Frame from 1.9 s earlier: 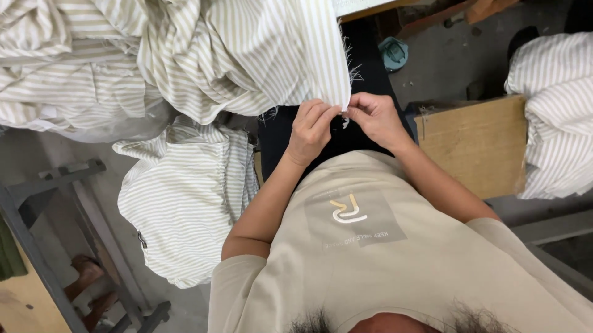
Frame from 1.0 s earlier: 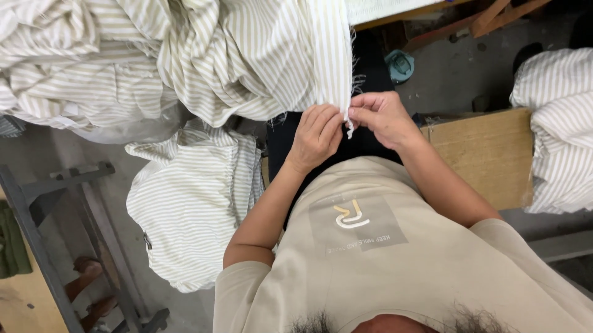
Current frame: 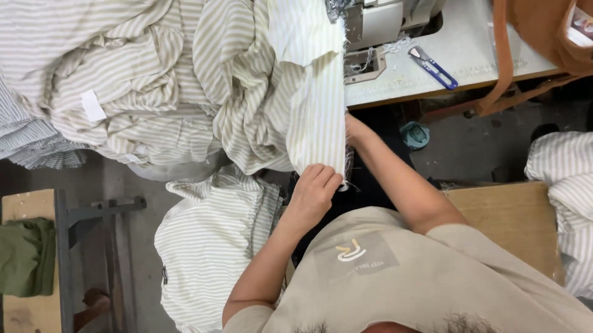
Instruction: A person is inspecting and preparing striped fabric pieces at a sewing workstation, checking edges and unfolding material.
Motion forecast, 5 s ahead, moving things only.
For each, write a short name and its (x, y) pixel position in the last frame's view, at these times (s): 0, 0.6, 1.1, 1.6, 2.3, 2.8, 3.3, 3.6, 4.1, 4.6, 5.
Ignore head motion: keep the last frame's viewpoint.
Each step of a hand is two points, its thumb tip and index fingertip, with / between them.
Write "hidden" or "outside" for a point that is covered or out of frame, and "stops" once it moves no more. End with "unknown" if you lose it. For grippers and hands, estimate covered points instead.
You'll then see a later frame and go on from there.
beige and white striped garment: (278, 88) (282, 91) (277, 81) (274, 66) (269, 67) (276, 64) (268, 66) (284, 70) (274, 90) (277, 92) (272, 83)
left hand: (334, 175)/(335, 184) (348, 176)/(346, 183) (337, 161)/(339, 166) (332, 75)/(334, 73) (320, 52)/(320, 52) (258, 1)/(261, 6) outside outside (329, 132)/(338, 138) (328, 136)/(343, 139) (327, 134)/(338, 141)
right hand: (331, 122)/(326, 116) (346, 71)/(343, 72) (337, 78)/(338, 82) (345, 79)/(340, 81) (336, 49)/(347, 47) (342, 51)/(339, 56) (292, 97)/(279, 96) (355, 28)/(346, 26) (340, 63)/(344, 77) (332, 58)/(331, 60) (335, 63)/(331, 59)

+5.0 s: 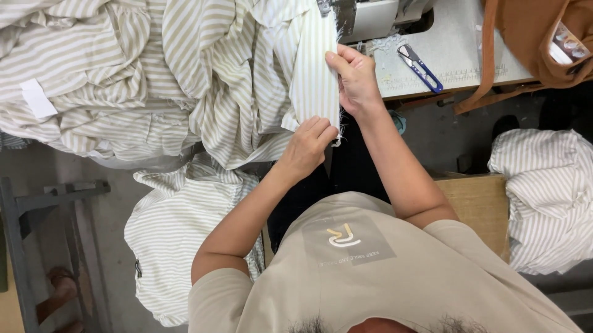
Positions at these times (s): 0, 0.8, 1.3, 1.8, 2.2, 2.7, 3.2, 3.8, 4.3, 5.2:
beige and white striped garment: (255, 74) (245, 64) (240, 61) (247, 55) (241, 55) (240, 53) (234, 49) (223, 66) (222, 63) (260, 82)
blue thread snips: (420, 68) (420, 68) (420, 68) (420, 68) (420, 68) (412, 59) (411, 64) (332, 31) (315, 15) (397, 68)
left hand: (313, 132)/(326, 140) (316, 64)/(315, 32) (305, 30)/(315, 38) (329, 75)/(331, 85) (323, 33)/(324, 42) (310, 30)/(326, 16) (303, 2)/outside outside (251, 14)/(256, 6) (327, 96)/(337, 86)
right hand: (325, 55)/(320, 49) (326, 75)/(323, 68) (328, 44)/(335, 42) (326, 49)/(327, 58) (340, 36)/(343, 59) (409, 58)/(408, 55) (418, 77)/(417, 77) (327, 36)/(335, 34) (316, 24)/(319, 23) (328, 112)/(344, 119)

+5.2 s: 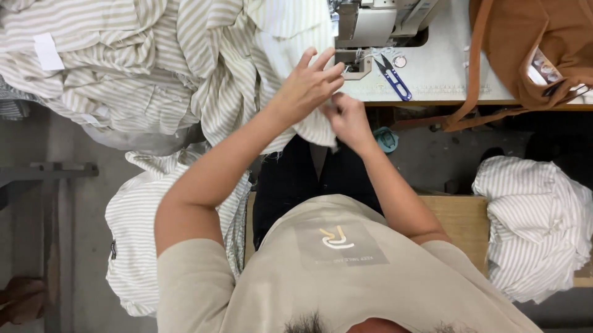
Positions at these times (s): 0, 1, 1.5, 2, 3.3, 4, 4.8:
beige and white striped garment: (264, 69) (340, 107) (319, 107) (315, 109) (312, 104) (312, 108) (307, 112)
left hand: (325, 91)/(336, 82) (288, 29)/(282, 32) (258, 49)/(250, 49) (256, 61)/(253, 61) (241, 49)/(238, 55) (255, 60)/(244, 61) (263, 53)/(265, 51)
right hand: (325, 106)/(339, 114) (517, 132)/(513, 132) (482, 114)/(478, 115) (473, 112)/(469, 113) (445, 100)/(449, 102) (490, 109)/(489, 109) (481, 118)/(480, 117)

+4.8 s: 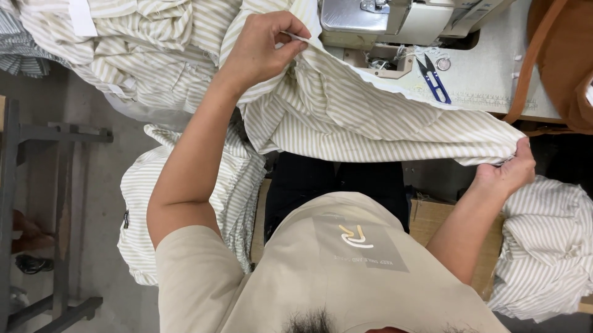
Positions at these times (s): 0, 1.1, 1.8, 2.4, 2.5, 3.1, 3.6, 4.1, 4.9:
left hand: (305, 42)/(307, 41) (316, 57)/(316, 64) (339, 61)/(344, 69) (342, 63)/(347, 62) (343, 59)/(349, 57) (348, 61)/(351, 63) (359, 63)/(359, 69) (354, 69)/(363, 73) (353, 80)/(357, 83)
right hand: (521, 136)/(520, 135) (486, 150)/(490, 153) (474, 164)/(478, 166) (469, 166)/(473, 169) (468, 167)/(473, 170) (475, 163)/(475, 163) (381, 91)/(389, 73) (372, 72)/(378, 72) (378, 73)/(374, 78)

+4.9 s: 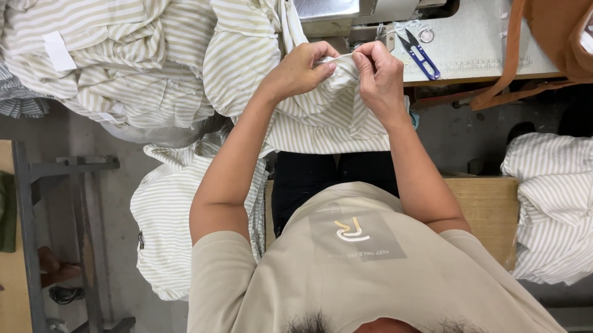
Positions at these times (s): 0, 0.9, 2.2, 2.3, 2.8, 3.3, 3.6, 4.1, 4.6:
beige and white striped garment: (315, 102) (314, 105) (313, 99) (312, 99) (306, 96) (300, 94) stops
left hand: (334, 66)/(339, 68) (322, 75)/(332, 67) (316, 100)/(310, 88) (315, 102)/(309, 91) (319, 100)/(317, 96) (319, 98)/(324, 96) (322, 102)/(325, 100) (326, 104)/(326, 102) (328, 102)/(329, 99)
right hand: (358, 54)/(355, 60) (339, 78)/(341, 75) (330, 108)/(326, 106) (332, 109)/(326, 106) (331, 112)/(326, 114) (327, 104)/(322, 99) (325, 105)/(327, 99) (327, 102)/(329, 105) (332, 98)/(333, 97)

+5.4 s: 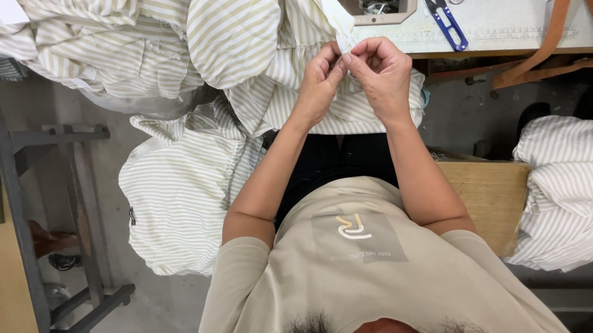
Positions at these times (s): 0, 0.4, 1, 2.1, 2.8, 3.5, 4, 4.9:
beige and white striped garment: (296, 60) (295, 60) (294, 60) (306, 68) (325, 88) (325, 84) (315, 76) (335, 90)
left hand: (349, 57)/(354, 56) (342, 63)/(347, 59) (335, 76)/(328, 65) (294, 97)/(273, 79) (276, 106)/(281, 103) (354, 137)/(336, 103) (344, 121)/(344, 104) (287, 157)/(285, 162)
right hand: (345, 55)/(352, 54) (339, 71)/(353, 58) (340, 87)/(356, 79) (367, 124)/(354, 123) (433, 74)/(437, 101) (369, 91)/(368, 101) (357, 86)/(360, 71) (442, 63)/(440, 53)

